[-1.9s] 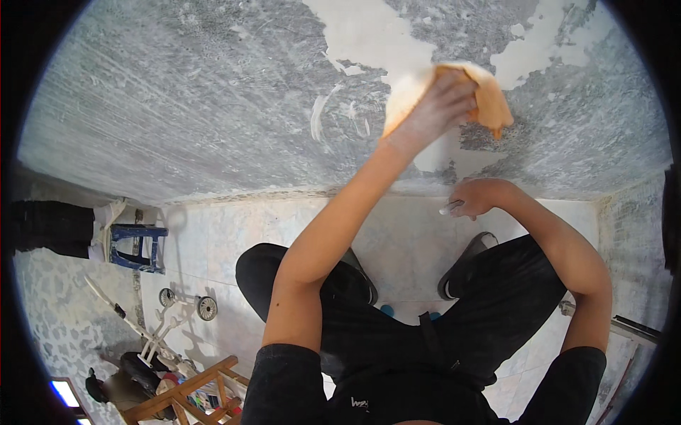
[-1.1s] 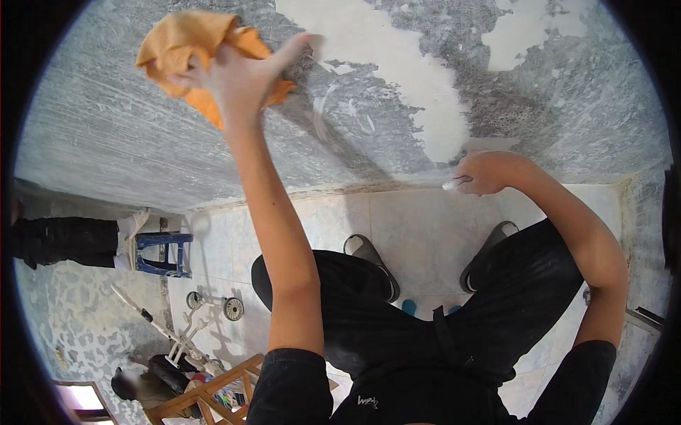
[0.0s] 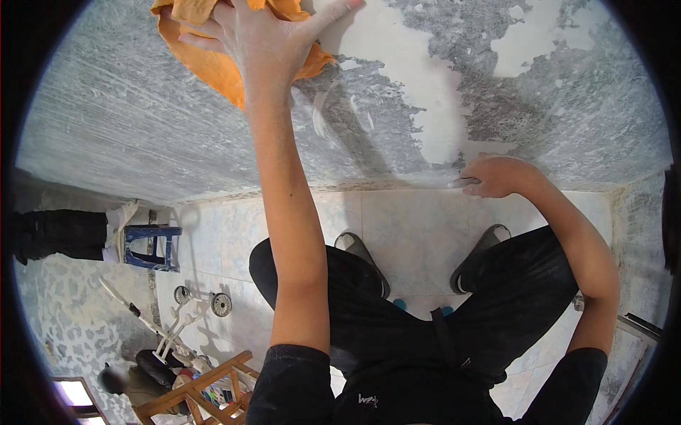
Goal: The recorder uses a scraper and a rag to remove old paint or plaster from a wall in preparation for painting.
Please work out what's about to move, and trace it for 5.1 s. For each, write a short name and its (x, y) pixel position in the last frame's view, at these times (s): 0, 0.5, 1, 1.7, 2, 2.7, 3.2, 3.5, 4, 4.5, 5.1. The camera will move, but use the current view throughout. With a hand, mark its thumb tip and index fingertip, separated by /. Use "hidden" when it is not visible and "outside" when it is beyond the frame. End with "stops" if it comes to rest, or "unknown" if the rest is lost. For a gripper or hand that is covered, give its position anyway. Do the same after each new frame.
orange rag: (234, 42) (275, 47) (257, 44) (192, 62) (190, 65) (247, 49) (321, 43) (331, 41) (223, 43) (218, 42) (241, 48)
small blue-gray scraper: (464, 182) (456, 182) (465, 177) (470, 178) (471, 177) (465, 178) (466, 177) (469, 173) (476, 171) (476, 172) (470, 171)
left hand: (353, 9)/outside (396, 38)/outside (362, 15)/outside (228, 7)/(202, 34) (232, 13)/(207, 39) (364, 25)/(280, 5) (423, 52)/outside (426, 51)/outside (340, 38)/outside (330, 46)/outside (359, 45)/outside
right hand: (467, 193)/(466, 183) (460, 192)/(463, 184) (464, 189)/(466, 179) (469, 189)/(470, 179) (471, 188)/(472, 179) (467, 190)/(466, 177) (466, 189)/(466, 176) (469, 184)/(471, 175) (476, 183)/(477, 173) (476, 183)/(478, 171) (471, 183)/(472, 173)

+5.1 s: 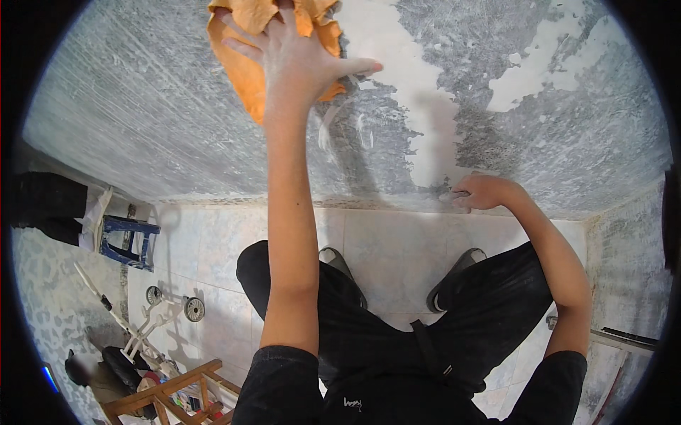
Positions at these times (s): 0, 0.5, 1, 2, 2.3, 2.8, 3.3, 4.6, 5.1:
orange rag: (270, 51) (306, 55) (250, 59) (308, 65) (340, 66) (252, 59) (263, 64) (287, 73) (252, 65)
left hand: (375, 69)/(298, 5) (409, 62)/outside (357, 48)/(269, 7) (404, 67)/(323, 4) (439, 83)/(369, 16) (345, 34)/outside (355, 76)/(287, 19) (395, 47)/outside (349, 27)/(242, 3)
right hand: (455, 205)/(456, 197) (454, 203)/(456, 195) (453, 205)/(455, 195) (450, 205)/(453, 196) (450, 202)/(454, 194) (453, 194)/(458, 192) (445, 194)/(456, 197) stops

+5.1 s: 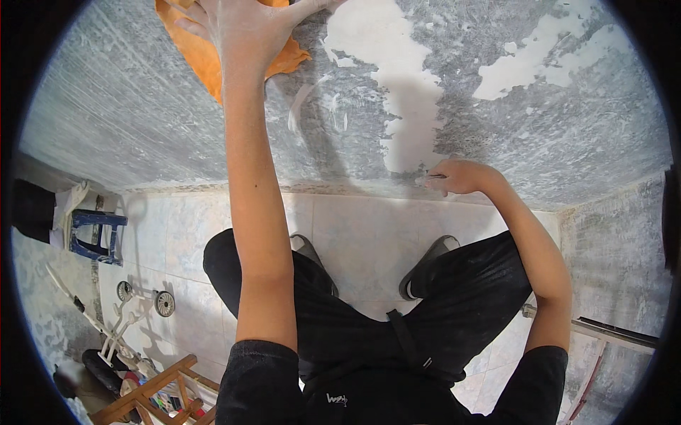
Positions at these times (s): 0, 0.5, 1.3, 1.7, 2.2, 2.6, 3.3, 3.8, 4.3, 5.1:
orange rag: (221, 38) (225, 39) (298, 47) (299, 47) (243, 39) (235, 41) (237, 45) (281, 53) (263, 47) (246, 48)
small blue-gray scraper: (431, 178) (428, 178) (422, 179) (424, 176) (429, 177) (429, 178) (422, 179) (420, 180) stops
left hand: outside (340, 20)/outside (409, 54)/outside (414, 50)/outside outside outside/(289, 7) (336, 59)/(267, 26) (400, 51)/outside (367, 12)/outside (341, 49)/outside
right hand: (424, 182)/(432, 182) (422, 182)/(429, 182) (416, 183)/(427, 183) (418, 182)/(429, 183) (421, 183)/(433, 184) (423, 182)/(436, 187) (416, 184)/(426, 183) (417, 188)/(423, 183) (417, 186)/(423, 181) (410, 189)/(419, 184)

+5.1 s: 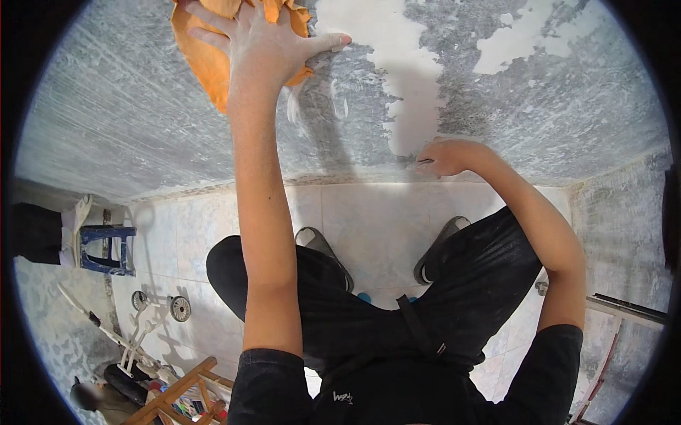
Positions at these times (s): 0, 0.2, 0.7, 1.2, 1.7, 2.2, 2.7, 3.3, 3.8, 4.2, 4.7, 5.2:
orange rag: (234, 45) (245, 40) (292, 48) (243, 37) (233, 32) (236, 27) (237, 32) (257, 46) (268, 53) (268, 55) (286, 36) (221, 60)
small blue-gray scraper: (421, 164) (421, 163) (418, 162) (424, 160) (429, 160) (429, 159) (428, 160) (422, 159) (389, 107) (414, 71) (479, 34) outside
left hand: (332, 35)/outside (359, 44)/(283, 1) (414, 47)/outside (362, 9)/outside outside (337, 7)/outside (333, 43)/(273, 12) (379, 29)/outside (389, 8)/outside (368, 12)/outside (384, 20)/outside (310, 7)/outside
right hand: (417, 172)/(425, 166) (414, 171)/(426, 167) (414, 170)/(427, 168) (420, 168)/(428, 164) (423, 169)/(431, 164) (425, 168)/(432, 163) (424, 168)/(432, 164) (420, 169)/(423, 161) (403, 126)/(384, 109) (416, 100)/(399, 66) (467, 56)/(464, 17) outside

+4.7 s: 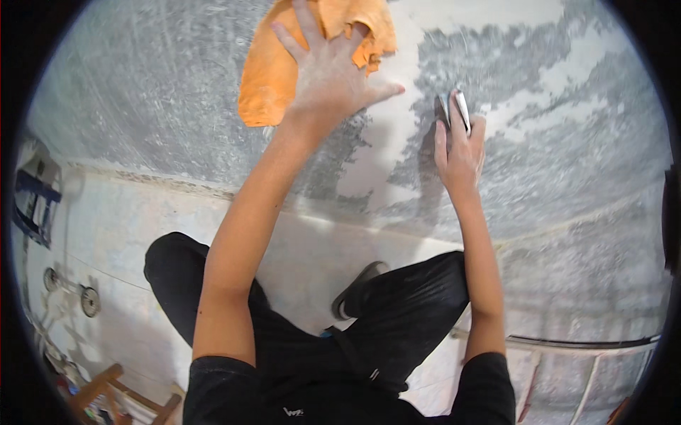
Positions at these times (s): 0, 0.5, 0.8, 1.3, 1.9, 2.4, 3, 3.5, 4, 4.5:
orange rag: (306, 55) (238, 49) (248, 47) (249, 53) (242, 65) (246, 70) (241, 79) (242, 85) (230, 94) (220, 95)
small blue-gray scraper: (455, 109) (433, 40) (420, 64) (395, 88) (393, 91) (420, 53) (382, 57) (419, 26) (377, 58) (455, 30)
left hand: (390, 76)/(350, 8) (340, 40)/outside (352, 44)/outside (354, 47)/outside (344, 41)/outside (350, 41)/outside (331, 48)/outside (329, 51)/outside (334, 12)/outside (311, 29)/outside
right hand: (438, 124)/(450, 93) (426, 67)/(423, 24) (427, 96)/(400, 69) (421, 107)/(386, 84) (412, 109)/(382, 85) (425, 82)/(399, 47) (410, 82)/(367, 59) (422, 67)/(391, 28) (399, 81)/(366, 63) (440, 53)/(424, 26)

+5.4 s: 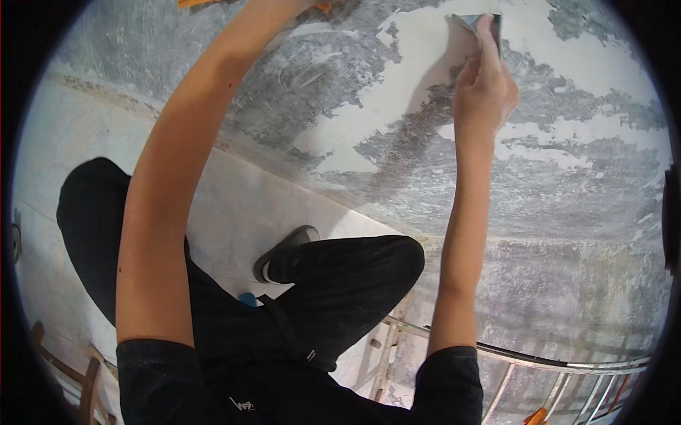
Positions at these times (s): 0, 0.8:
orange rag: (208, 2) outside
small blue-gray scraper: (482, 29) (496, 27)
right hand: (453, 55)/(447, 18) (477, 52)/(475, 19)

